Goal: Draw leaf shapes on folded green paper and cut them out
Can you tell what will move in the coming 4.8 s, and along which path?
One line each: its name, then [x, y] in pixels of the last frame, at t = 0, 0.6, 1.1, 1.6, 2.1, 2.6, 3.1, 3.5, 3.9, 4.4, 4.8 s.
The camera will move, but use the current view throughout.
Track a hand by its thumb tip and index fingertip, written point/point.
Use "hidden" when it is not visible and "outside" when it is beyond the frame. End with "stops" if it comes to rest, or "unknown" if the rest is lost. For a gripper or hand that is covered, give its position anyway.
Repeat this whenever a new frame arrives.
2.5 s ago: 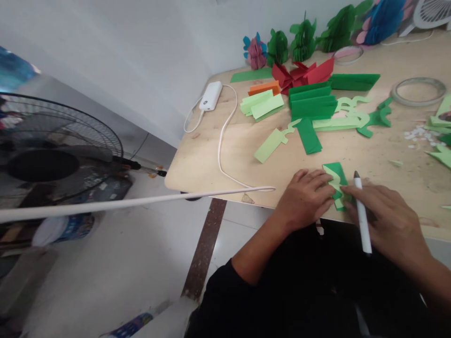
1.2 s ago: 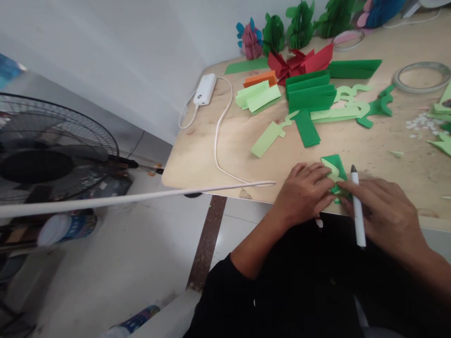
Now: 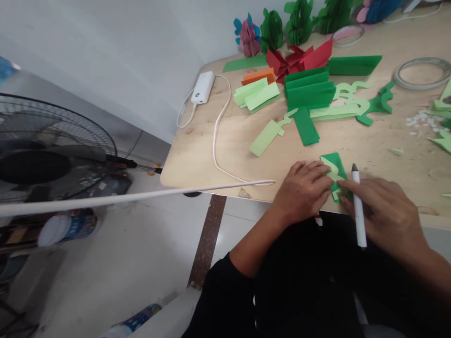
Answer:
right hand: [344, 197]/[337, 182] [343, 198]/[337, 183] [342, 198]/[335, 185] [341, 197]/[335, 186] [342, 198]/[335, 185] [340, 197]/[337, 185] [352, 194]/[347, 181] [350, 194]/[346, 183] [346, 195]/[340, 181] [344, 197]/[339, 184] [343, 197]/[338, 179]

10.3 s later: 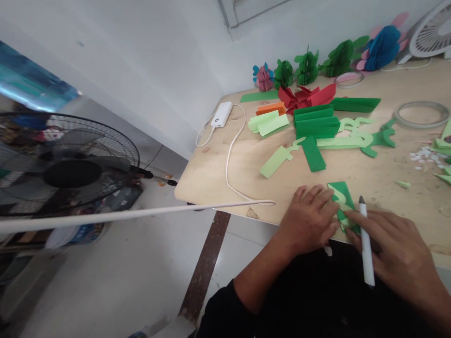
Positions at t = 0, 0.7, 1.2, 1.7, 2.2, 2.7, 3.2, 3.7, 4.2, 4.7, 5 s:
right hand: [350, 232]/[342, 210] [352, 232]/[344, 216] [352, 231]/[345, 218] [352, 233]/[344, 217] [353, 235]/[345, 213] [352, 235]/[345, 214] [352, 236]/[344, 218] stops

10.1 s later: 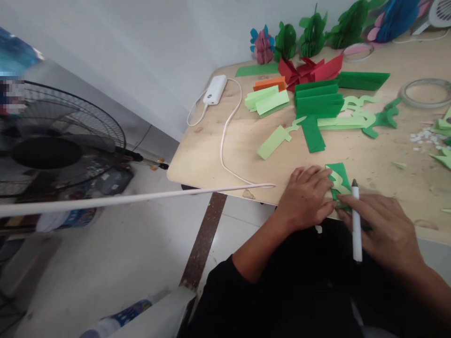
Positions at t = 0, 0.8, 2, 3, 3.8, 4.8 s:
white marker pen: [357, 222] [366, 215] [367, 219] [362, 228] [401, 195] [381, 164]
right hand: [343, 210]/[338, 200] [352, 206]/[350, 194] [350, 207]/[350, 195] [350, 213]/[339, 203] [372, 177]/[353, 175] [340, 163]/[341, 166]

